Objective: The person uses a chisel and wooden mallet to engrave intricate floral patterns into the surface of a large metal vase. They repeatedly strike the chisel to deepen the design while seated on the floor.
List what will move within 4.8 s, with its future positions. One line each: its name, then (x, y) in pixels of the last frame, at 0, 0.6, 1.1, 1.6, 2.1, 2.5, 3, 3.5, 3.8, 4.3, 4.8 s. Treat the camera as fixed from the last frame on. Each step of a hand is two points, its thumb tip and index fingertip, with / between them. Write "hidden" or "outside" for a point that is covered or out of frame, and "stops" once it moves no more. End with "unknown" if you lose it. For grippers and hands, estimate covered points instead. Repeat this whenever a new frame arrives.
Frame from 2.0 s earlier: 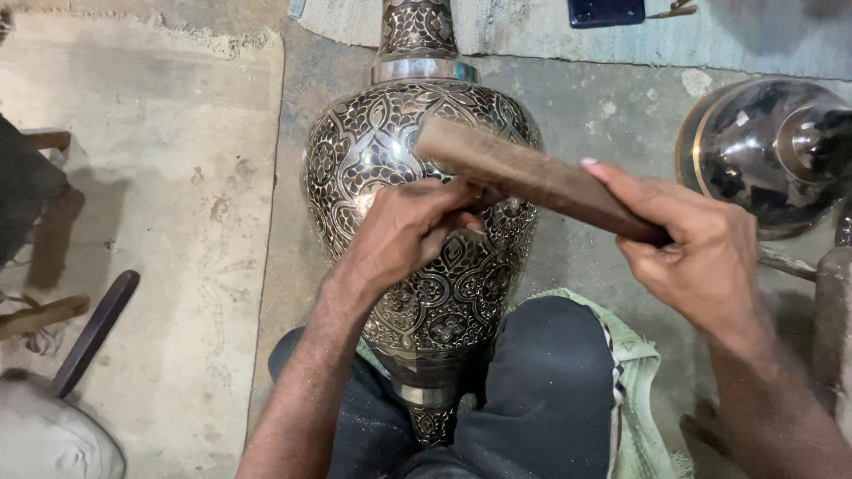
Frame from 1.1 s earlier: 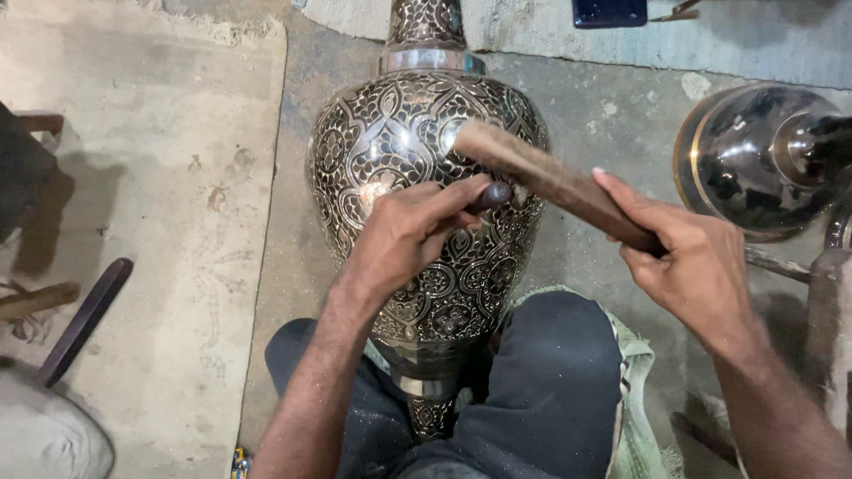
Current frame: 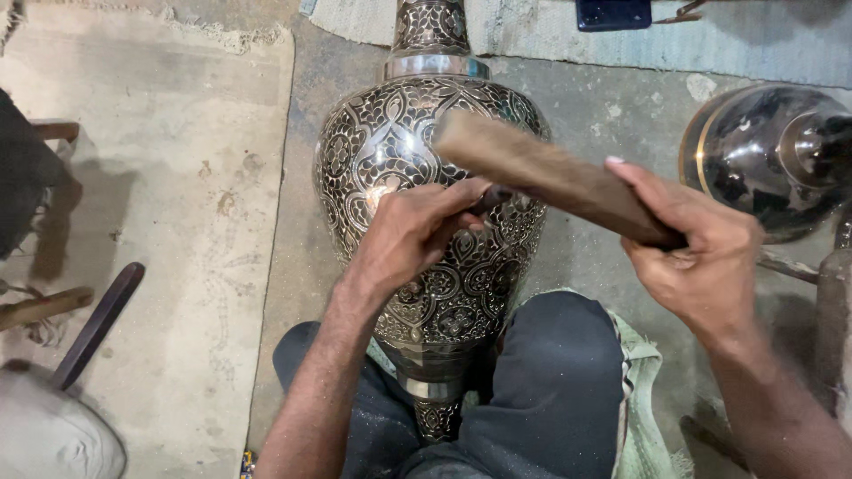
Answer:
wooden mallet stick: (562, 181) (602, 168) (571, 179) (559, 181) (547, 187) (550, 179) (667, 115) (550, 191) (538, 164) (512, 163) (541, 144)
dark metal chisel: (489, 200) (485, 196) (480, 205) (473, 202) (476, 208) (480, 207) (481, 196) (455, 207) stops
left hand: (468, 221)/(491, 183) (461, 212)/(487, 182) (454, 223)/(479, 188) (451, 213)/(470, 183) (455, 219)/(476, 194) (465, 218)/(483, 195) (455, 217)/(478, 186) (445, 222)/(457, 190) (448, 221)/(446, 183) (447, 218)/(453, 184) (426, 221)/(450, 185)
right hand: (636, 227)/(629, 168) (656, 226)/(659, 164) (610, 241)/(613, 173) (633, 213)/(636, 195) (626, 215)/(615, 186) (632, 190)/(621, 176) (643, 186)/(659, 181) (593, 247)/(616, 226) (597, 219)/(607, 197) (592, 209)/(591, 184) (592, 195)/(597, 174)

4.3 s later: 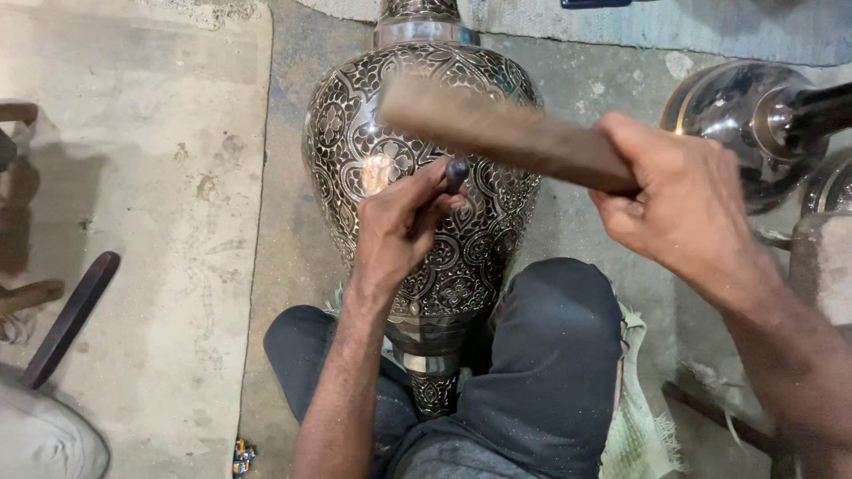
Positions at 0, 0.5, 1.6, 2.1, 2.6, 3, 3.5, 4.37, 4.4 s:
wooden mallet stick: (516, 137) (545, 117) (568, 126) (575, 165) (567, 169) (569, 160) (562, 172) (647, 120) (719, 97)
dark metal chisel: (453, 177) (457, 179) (410, 150) (497, 174) (494, 178) (501, 175) (494, 184) (498, 171) (499, 169)
left hand: (449, 195)/(457, 160) (427, 200)/(452, 162) (426, 166)/(430, 135) (470, 196)/(497, 159) (454, 189)/(495, 150) (462, 185)/(503, 159) (459, 188)/(505, 161) (478, 187)/(500, 155) (478, 187)/(500, 155)
right hand: (597, 182)/(597, 156) (597, 167)/(602, 147) (646, 173)/(646, 140) (625, 228)/(617, 155) (619, 213)/(604, 144) (637, 210)/(632, 147) (624, 213)/(608, 154) (643, 189)/(645, 150) (640, 187)/(654, 160)

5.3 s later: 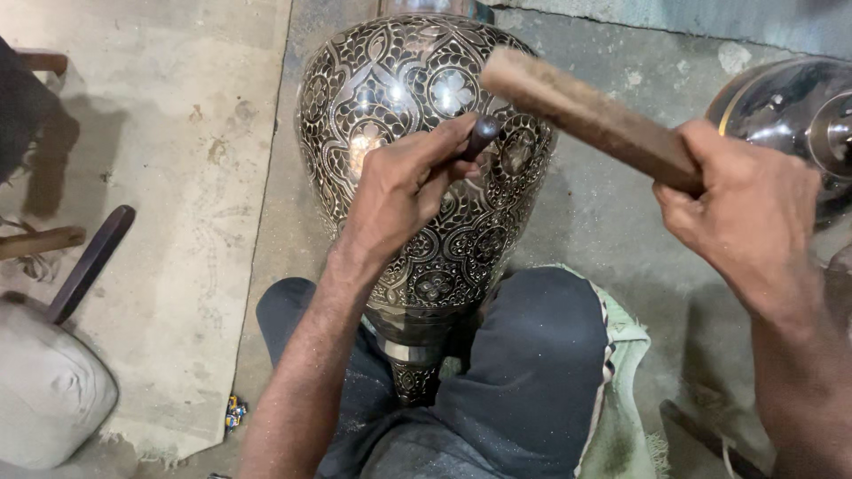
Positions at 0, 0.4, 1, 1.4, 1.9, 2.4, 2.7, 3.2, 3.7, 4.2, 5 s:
wooden mallet stick: (596, 122) (577, 129) (579, 122) (601, 104) (600, 136) (614, 163) (598, 137) (569, 135) (568, 98) (577, 100) (580, 112)
dark metal chisel: (478, 137) (483, 139) (489, 140) (489, 144) (490, 149) (482, 162) (475, 142) (471, 147) (478, 146) (486, 151) (492, 153)
left hand: (456, 158)/(476, 122) (463, 161)/(481, 138) (468, 167)/(480, 123) (450, 161)/(479, 128) (466, 163)/(487, 133) (460, 169)/(490, 139) (452, 163)/(472, 120) (455, 163)/(468, 124) (455, 166)/(479, 125) (450, 170)/(481, 138) (460, 178)/(489, 135)
right hand: (669, 173)/(675, 159) (664, 178)/(675, 158) (661, 154)/(674, 146) (651, 171)/(659, 154) (671, 167)/(681, 153) (709, 177)/(699, 162) (679, 192)/(682, 165) (671, 178)/(669, 154) (642, 164)/(662, 145) (629, 163)/(647, 143) (640, 173)/(657, 150)

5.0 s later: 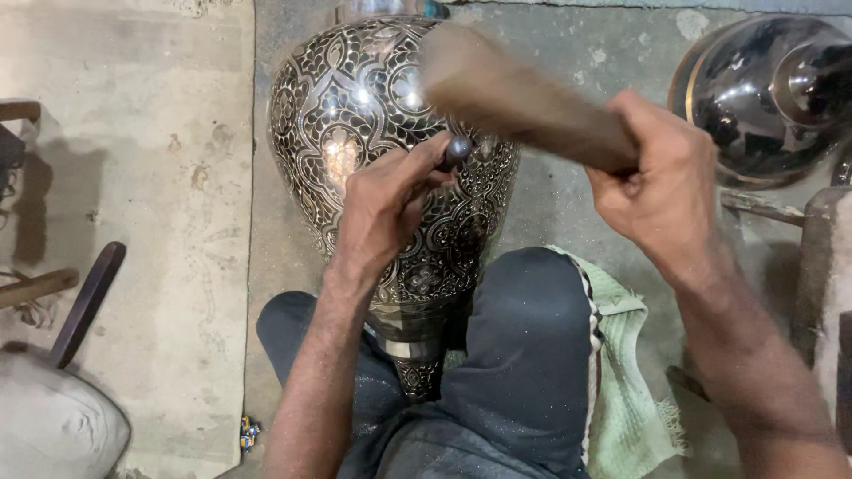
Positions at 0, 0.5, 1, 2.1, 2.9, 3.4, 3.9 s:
wooden mallet stick: (530, 102) (520, 133) (569, 97) (538, 150) (571, 163) (565, 142) (507, 137)
dark metal chisel: (453, 153) (458, 157) (468, 159) (474, 164) (451, 157) (423, 168) (424, 172)
left hand: (427, 181)/(446, 136) (427, 180)/(454, 134) (451, 178)/(468, 146) (448, 189)/(472, 159) (437, 172)/(456, 142) (432, 178)/(429, 141) (441, 173)/(436, 149)
right hand: (596, 154)/(608, 130) (615, 164)/(613, 145) (580, 169)/(604, 137) (600, 179)/(600, 165) (638, 193)/(636, 182) (623, 208)/(609, 131) (600, 181)/(581, 119)

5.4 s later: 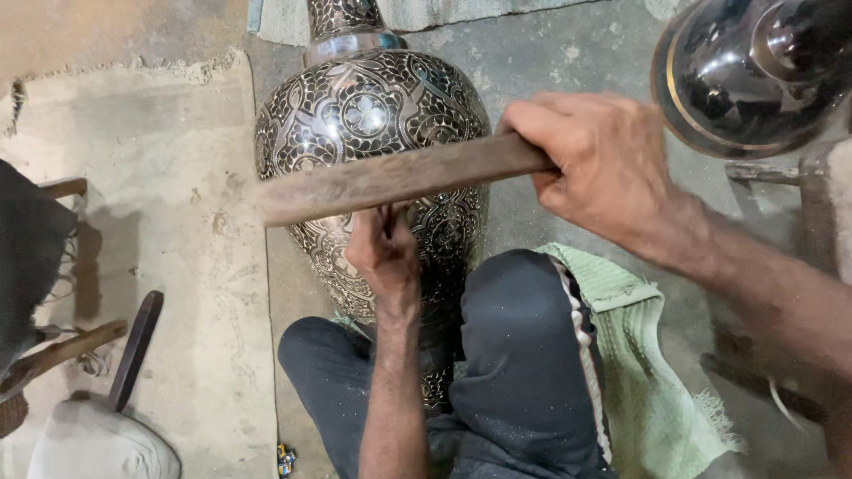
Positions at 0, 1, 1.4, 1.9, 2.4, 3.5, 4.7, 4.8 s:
wooden mallet stick: (415, 177) (509, 163) (458, 154) (404, 147) (433, 163) (462, 153) (427, 168) (431, 185)
dark metal chisel: (387, 220) (386, 174) (389, 191) (387, 196) (390, 197) (396, 182) (390, 224) (392, 226)
left hand: (393, 200)/(381, 185) (398, 182)/(385, 152) (406, 184)/(395, 169) (395, 184)/(381, 160) (393, 187)/(390, 161) (390, 191)/(394, 168) (394, 207)/(391, 202) (395, 207)/(394, 205)
right hand: (535, 145)/(516, 137) (568, 220)/(567, 177) (555, 197)/(528, 148) (525, 197)/(528, 157) (535, 174)/(526, 150) (542, 165)/(535, 147) (491, 171)/(484, 150) (512, 174)/(497, 155)

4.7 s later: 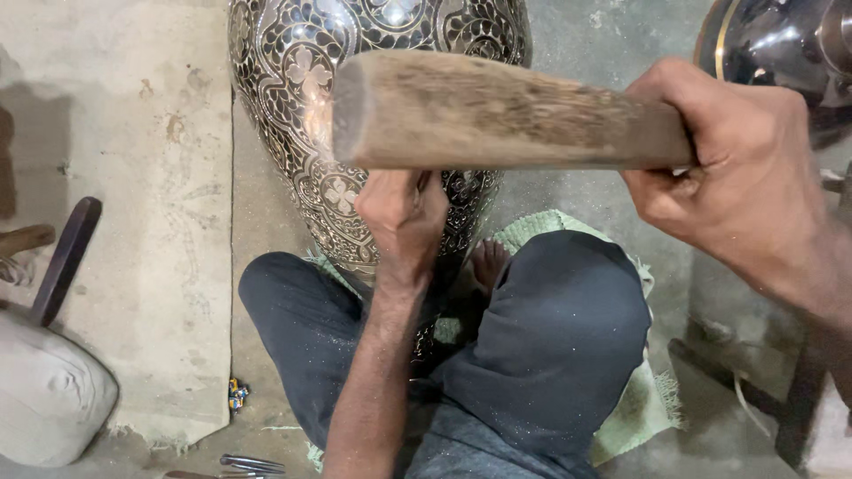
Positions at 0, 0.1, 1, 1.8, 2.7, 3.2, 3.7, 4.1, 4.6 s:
wooden mallet stick: (519, 120) (509, 144) (541, 94) (537, 71) (540, 101) (663, 57) (584, 56) (576, 78) (576, 161)
dark metal chisel: (422, 180) (422, 182) (423, 150) (456, 122) (457, 130) (462, 122) (459, 115) (314, 68) (480, 94)
left hand: (429, 159)/(428, 152) (427, 157)/(429, 156) (429, 147)/(421, 126) (439, 136)/(451, 93) (420, 144)/(461, 100) (422, 143)/(457, 104) (430, 147)/(450, 90) (352, 92)/(333, 63) (470, 123)/(492, 66)
right hand: (614, 138)/(617, 108) (630, 145)/(623, 115) (663, 135)/(656, 96) (628, 126)/(629, 99) (643, 138)/(626, 95) (631, 111)/(651, 84) (647, 122)/(658, 77) (613, 167)/(642, 112) (584, 242)/(603, 194)

